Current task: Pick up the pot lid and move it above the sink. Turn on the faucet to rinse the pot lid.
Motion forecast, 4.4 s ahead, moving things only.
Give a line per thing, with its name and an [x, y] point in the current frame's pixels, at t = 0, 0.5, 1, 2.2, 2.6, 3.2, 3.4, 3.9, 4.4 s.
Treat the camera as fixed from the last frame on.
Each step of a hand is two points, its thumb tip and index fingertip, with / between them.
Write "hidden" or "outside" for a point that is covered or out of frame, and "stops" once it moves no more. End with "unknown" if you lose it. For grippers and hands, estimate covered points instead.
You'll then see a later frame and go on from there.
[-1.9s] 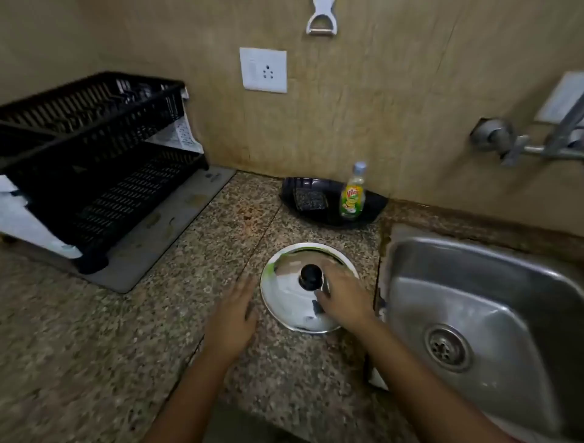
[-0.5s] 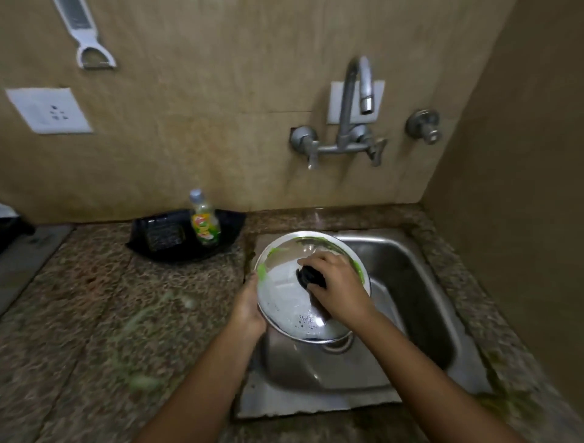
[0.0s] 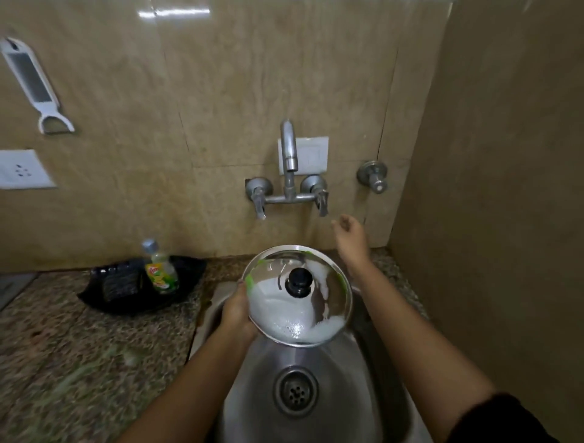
steel pot lid with black knob: [297, 295] [296, 284] [308, 285] [287, 284] [289, 290] [307, 298] [301, 296] [281, 278] [278, 277]
left hand: [248, 276]/[272, 276] [243, 263]/[265, 267] [256, 259]/[275, 267] [240, 267]/[254, 277] [237, 272]/[252, 281] [267, 256]/[276, 270] [260, 258]/[269, 268] [235, 256]/[246, 269] [233, 260]/[245, 269]
right hand: [331, 221]/[338, 217] [323, 185]/[316, 203] [284, 250]/[294, 235] [315, 288]/[310, 262] [302, 264]/[290, 252] [314, 242]/[306, 240] [296, 253]/[287, 242] [324, 285]/[321, 263] [316, 289]/[313, 263]

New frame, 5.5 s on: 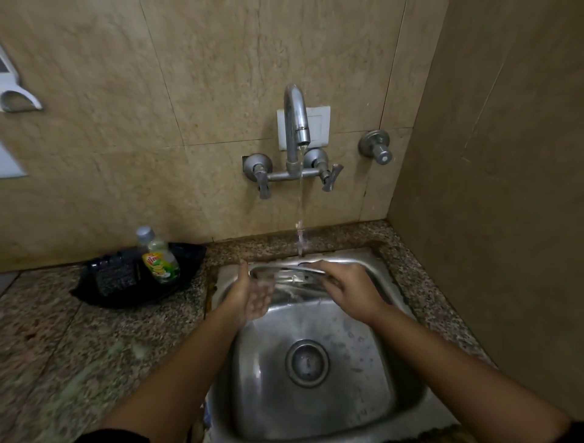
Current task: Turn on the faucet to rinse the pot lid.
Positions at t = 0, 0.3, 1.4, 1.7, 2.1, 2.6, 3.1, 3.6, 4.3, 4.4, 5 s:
steel pot lid with black knob: [290, 275] [307, 281] [319, 272] [306, 265] [306, 265] [304, 265] [300, 268] [299, 266] [305, 277] [305, 274] [313, 268]
left hand: [246, 261]/[275, 284] [257, 274]/[282, 284] [263, 258]/[283, 268] [253, 250]/[272, 261] [252, 248]/[272, 260] [251, 246]/[270, 258] [246, 250]/[264, 261] [245, 248]/[261, 258] [276, 259]/[275, 256] [276, 255]/[274, 252] [287, 238]/[288, 232]
right hand: [320, 275]/[305, 261] [334, 261]/[332, 255] [298, 254]/[301, 224] [319, 276]/[314, 245] [301, 293]/[288, 264] [288, 294]/[274, 262] [322, 277]/[308, 251] [319, 302]/[296, 281] [299, 239]/[288, 213] [308, 231]/[303, 205] [288, 212]/[277, 202]

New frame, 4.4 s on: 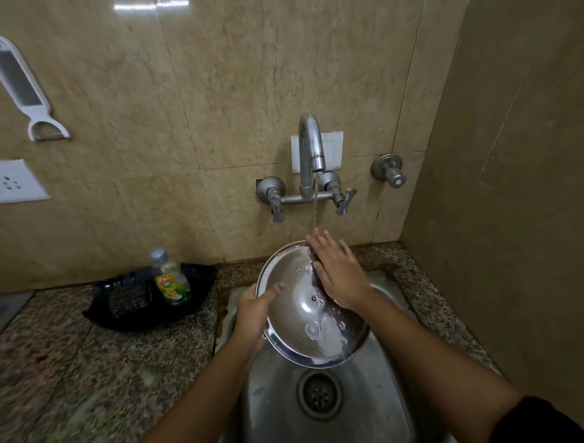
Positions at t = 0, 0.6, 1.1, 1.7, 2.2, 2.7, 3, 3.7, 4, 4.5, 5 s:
steel pot lid with black knob: [314, 304] [322, 298] [321, 294] [316, 289] [313, 271] [313, 284] [317, 287] [314, 278] [320, 290] stops
left hand: [283, 285]/[282, 281] [295, 267]/[296, 261] [300, 259]/[300, 254] [298, 250]/[299, 247] [284, 247]/[284, 245] [295, 251]/[294, 246] [297, 255]/[297, 248] [284, 258]/[284, 257] [299, 253]/[300, 251] stops
right hand: [316, 259]/[310, 233] [296, 240]/[285, 230] [293, 236]/[289, 233] [304, 225]/[312, 228] [321, 208]/[323, 218] [305, 224]/[301, 225] [318, 227]/[311, 220] [343, 224]/[334, 225] [329, 212]/[328, 214] [347, 181]/[336, 201] [330, 205]/[347, 200]

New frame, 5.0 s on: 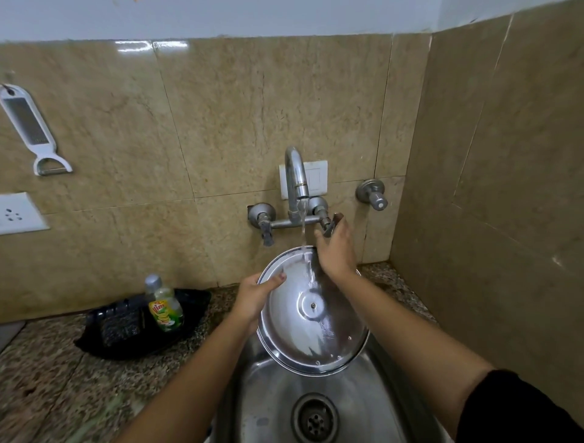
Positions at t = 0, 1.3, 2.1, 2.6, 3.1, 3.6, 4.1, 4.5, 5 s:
steel pot lid with black knob: [312, 310] [304, 316] [308, 310] [294, 304] [297, 296] [288, 306] [304, 304] [305, 310] [306, 311]
left hand: [285, 275]/[286, 274] [286, 274]/[289, 271] [259, 270]/[274, 285] [248, 271]/[261, 284] [249, 264]/[261, 276] [247, 280]/[261, 288] [258, 271]/[268, 280] [272, 265]/[276, 280] [278, 260]/[280, 275]
right hand: [316, 229]/[333, 223] [283, 258]/[283, 261] [310, 262]/[320, 245] [325, 301]/[326, 268] [292, 352]/[280, 309] [318, 315]/[307, 312] [324, 253]/[328, 269] [286, 264]/[268, 246] [284, 257]/[280, 249]

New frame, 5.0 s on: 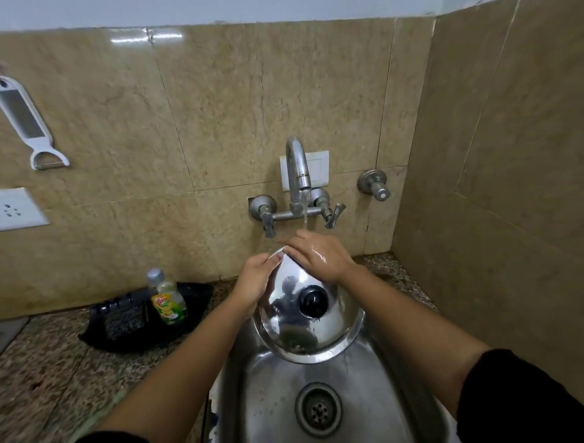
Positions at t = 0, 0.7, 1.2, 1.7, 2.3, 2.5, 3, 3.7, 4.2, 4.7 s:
steel pot lid with black knob: [309, 302] [311, 300] [308, 300] [312, 307] [310, 298] [295, 286] [315, 272] [316, 289] [287, 292] [312, 287]
left hand: [281, 252]/[283, 267] [282, 249]/[282, 269] [288, 251]/[286, 266] [289, 257]/[290, 273] [270, 259]/[276, 274] [249, 265]/[257, 278] [269, 251]/[278, 264] [273, 257]/[275, 281] [235, 271]/[246, 281] [277, 284]/[299, 293]
right hand: [287, 248]/[282, 241] [299, 238]/[301, 241] [303, 239]/[303, 238] [292, 253]/[290, 248] [316, 242]/[310, 232] [327, 260]/[324, 238] [352, 254]/[359, 232] [346, 249]/[340, 234] [319, 308]/[319, 260] [331, 257]/[329, 243]

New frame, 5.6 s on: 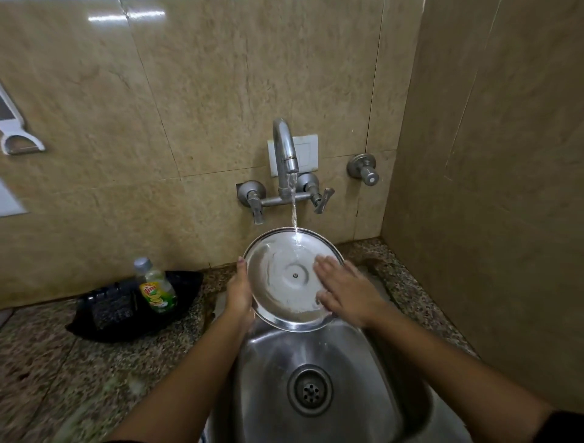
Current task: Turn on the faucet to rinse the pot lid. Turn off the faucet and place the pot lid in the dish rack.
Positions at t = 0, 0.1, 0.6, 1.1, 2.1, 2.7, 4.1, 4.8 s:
steel pot lid with black knob: [296, 279] [299, 283] [304, 282] [311, 271] [280, 276] [301, 260] [211, 253] outside
chrome faucet lever handle: [323, 200] [323, 200] [323, 200] [323, 200] [323, 200] [327, 196] [301, 205] hidden
left hand: [242, 257]/[262, 268] [246, 259]/[266, 271] [250, 263]/[271, 273] [267, 263]/[276, 267] [230, 251]/[239, 263] [252, 236]/[260, 244] [140, 271]/[150, 262] outside
right hand: [318, 291]/[314, 259] [317, 269]/[322, 238] [297, 325]/[275, 299] [345, 241]/[340, 241] [317, 239]/[309, 240] [316, 194]/[321, 202] [268, 229]/[257, 234] outside

